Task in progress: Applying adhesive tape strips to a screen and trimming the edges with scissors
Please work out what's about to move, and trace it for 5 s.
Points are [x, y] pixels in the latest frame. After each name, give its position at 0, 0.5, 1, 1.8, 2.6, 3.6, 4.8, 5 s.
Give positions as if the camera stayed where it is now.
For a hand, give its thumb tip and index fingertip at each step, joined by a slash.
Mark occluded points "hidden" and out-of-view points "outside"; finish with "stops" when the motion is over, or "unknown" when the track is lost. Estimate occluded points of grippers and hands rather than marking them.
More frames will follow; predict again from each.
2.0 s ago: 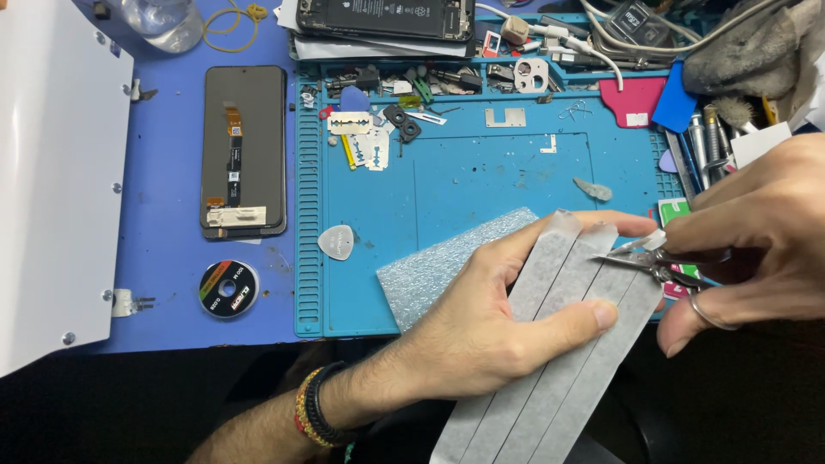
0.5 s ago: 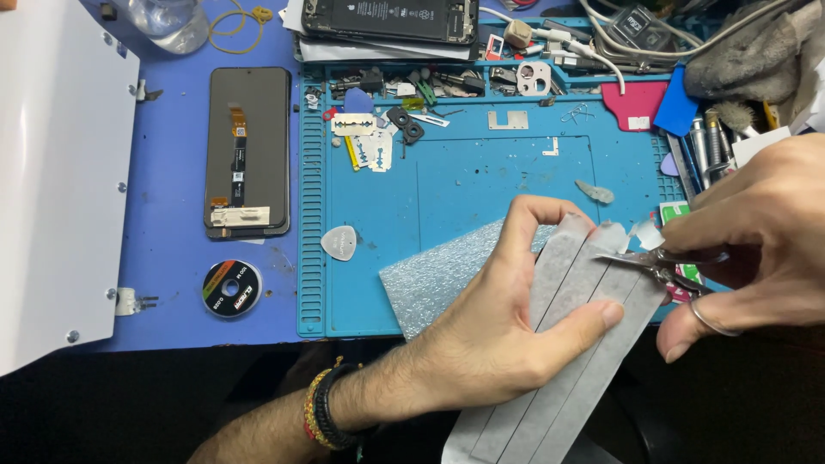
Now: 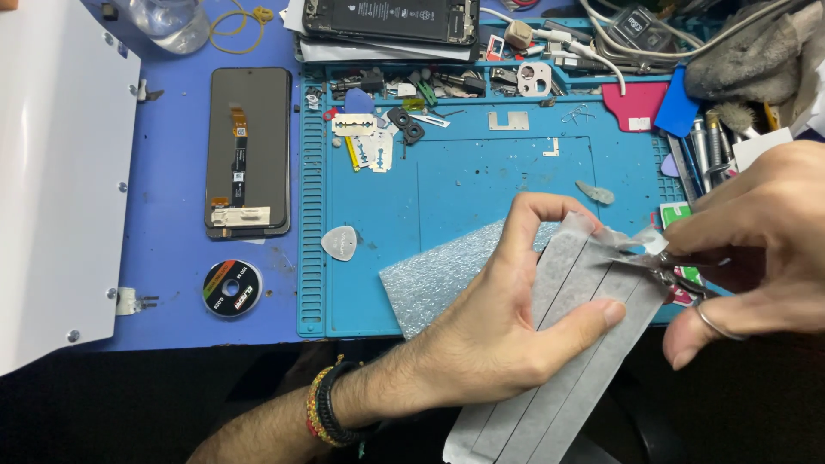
phone screen covered with white tape strips: [565, 351] [555, 357] [558, 361] [557, 358] [549, 362] [554, 375] [530, 377] [533, 379]
small metal scissors: [663, 264] [668, 269] [664, 270] [652, 264] [659, 267] [659, 273] [673, 294] [673, 288]
left hand: [611, 305]/[583, 232] [606, 307]/[585, 228] [616, 317]/[600, 232] [615, 315]/[602, 218] [613, 318]/[599, 216] [624, 332]/[611, 211] [619, 362]/[624, 191] [619, 361]/[623, 188]
right hand: [658, 351]/[720, 278] [655, 362]/[737, 289] [655, 368]/[720, 292] [647, 350]/[710, 274] [658, 349]/[719, 281] [648, 368]/[714, 280] [681, 403]/[738, 302] [677, 401]/[742, 292]

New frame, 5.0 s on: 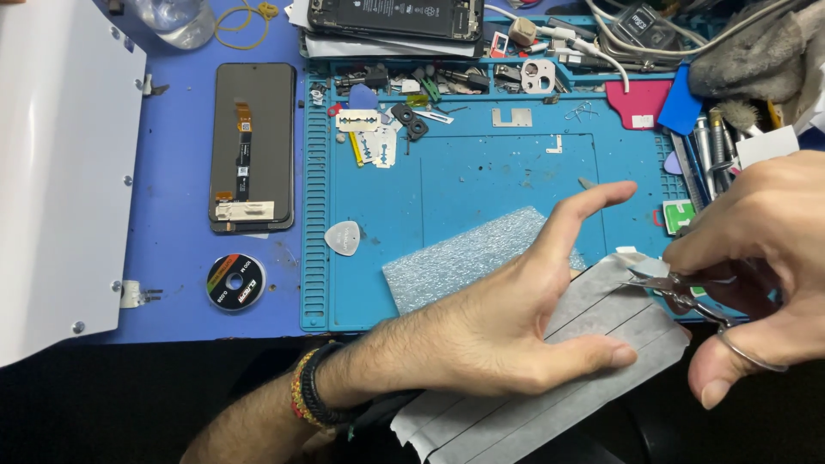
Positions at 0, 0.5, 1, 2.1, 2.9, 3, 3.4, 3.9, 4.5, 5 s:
phone screen covered with white tape strips: [547, 367] [550, 377] [546, 386] [478, 291] [538, 294] stops
small metal scissors: [678, 286] [670, 286] [679, 292] [758, 254] [629, 302] [644, 296] [708, 273] [682, 244] [703, 241] [703, 241]
white tape offcut: hidden hidden [653, 277] [765, 235] [658, 306] hidden hidden hidden hidden hidden
left hand: [627, 355]/[631, 184] [640, 375]/[644, 199] [638, 387]/[651, 208] [538, 263]/[493, 103] [701, 348]/[685, 284] [693, 337]/[664, 329] [573, 313]/[555, 319] [577, 305]/[605, 294] [654, 381]/[701, 349] [615, 367]/[649, 324]
right hand: [682, 399]/[748, 290] [668, 391]/[730, 288] [686, 391]/[753, 286] [744, 331]/[737, 273] [628, 344]/[663, 311] [672, 314]/[658, 304] [691, 293]/[687, 215] [687, 259]/[703, 208] [608, 341]/[584, 304] [606, 319]/[602, 316]

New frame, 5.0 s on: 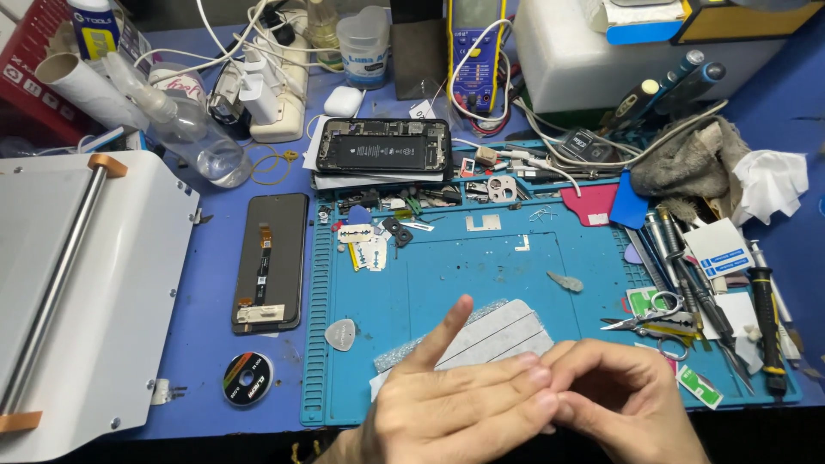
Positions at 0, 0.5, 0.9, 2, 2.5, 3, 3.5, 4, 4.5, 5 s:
phone screen covered with white tape strips: [467, 361] [467, 361] [467, 361] [467, 361] [467, 361] [467, 361] [498, 375] [488, 385] [541, 363] [453, 443]
left hand: [519, 440]/[553, 402] outside/[528, 450] outside [413, 419]/[414, 403] [423, 380]/[427, 385] [459, 373]/[441, 337] [509, 409]/[482, 316] [503, 417]/[506, 315] outside/[248, 346] [469, 355]/[502, 313]
right hand: [549, 400]/[549, 397] outside/[541, 458] [547, 436]/[550, 442] unknown

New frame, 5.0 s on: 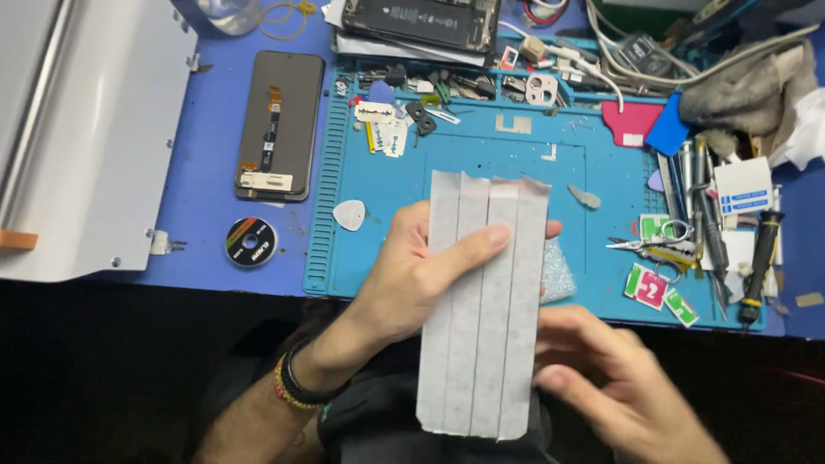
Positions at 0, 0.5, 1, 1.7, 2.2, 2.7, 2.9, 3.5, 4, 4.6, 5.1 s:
phone screen covered with white tape strips: [482, 307] [467, 291] [480, 315] [486, 322] [507, 323] [511, 340] [508, 332] [508, 339] [504, 344] [506, 337] [507, 344]
small metal scissors: [651, 245] [651, 245] [647, 249] [763, 216] [643, 322] [617, 303] [624, 306] [615, 307] [626, 315] [634, 320] [638, 321]
left hand: [504, 232]/[536, 203] [478, 224]/[500, 206] [502, 247]/[530, 239] [511, 254]/[545, 252] [537, 268]/[566, 269] [541, 287]/[539, 302] [541, 280]/[569, 276] [548, 296]/[570, 289] [550, 301]/[573, 299] [554, 308]/[522, 318] [559, 314]/[532, 328]
right hand: [540, 375]/[517, 336] [684, 259]/[671, 236] [674, 265]/[656, 234] [759, 230]/[765, 210] [624, 366]/[635, 323] [596, 353]/[632, 329] [601, 356]/[639, 332] [602, 360]/[606, 311] [620, 369]/[611, 323] [638, 384]/[606, 339] [641, 383]/[639, 340]

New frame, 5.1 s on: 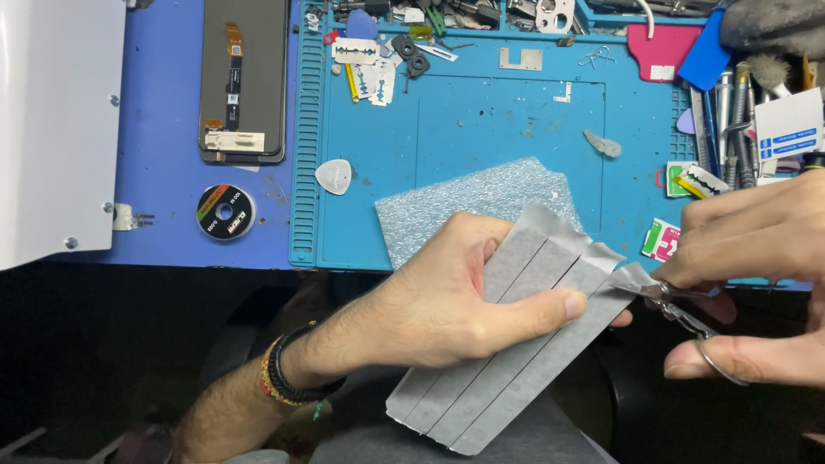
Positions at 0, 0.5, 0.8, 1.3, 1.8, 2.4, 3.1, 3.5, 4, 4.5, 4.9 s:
phone screen covered with white tape strips: [516, 335] [511, 329] [509, 331] [510, 339] [513, 340] [512, 342] [523, 347] [525, 350] [528, 355] stops
small metal scissors: [664, 295] [668, 288] [666, 284] [660, 289] [650, 288] [652, 283] [640, 286] [639, 285] [636, 289] [631, 286] [630, 284]
left hand: [577, 298]/[545, 315] [576, 294]/[574, 302] [574, 294]/[578, 300] [582, 305]/[604, 299] [581, 304]/[603, 309] [585, 307]/[588, 311] [592, 313]/[563, 318] [595, 316]/[553, 319] [597, 324]/[569, 329] [602, 327]/[570, 331] [603, 329]/[557, 333]
right hand: [664, 364]/[662, 315] [673, 349]/[651, 296] [669, 343]/[650, 297] [661, 355]/[654, 314] [648, 349]/[628, 318] [645, 343]/[679, 305] [629, 348]/[668, 308] [638, 345]/[663, 300] [630, 350]/[684, 301] [620, 349]/[669, 308] [625, 346]/[648, 314]

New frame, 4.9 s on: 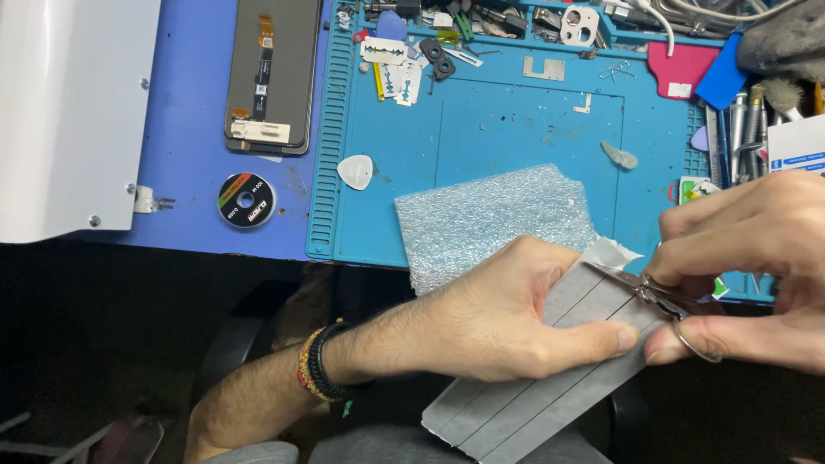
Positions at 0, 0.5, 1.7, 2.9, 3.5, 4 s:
phone screen covered with white tape strips: [552, 361] [545, 369] [511, 373] [503, 376] [498, 363] [501, 354]
small metal scissors: [650, 291] [648, 292] [661, 304] [687, 327] [676, 309] [728, 260]
left hand: [627, 332]/[580, 334] [628, 345]/[586, 340] [616, 385]/[572, 359] [612, 405]/[573, 380] [601, 379]/[552, 352] [596, 340]/[553, 335]
right hand: [644, 351]/[665, 322] [642, 352]/[673, 325] [668, 379]/[669, 327] [694, 398]/[727, 354] [677, 368]/[715, 329] [704, 316]/[689, 251]

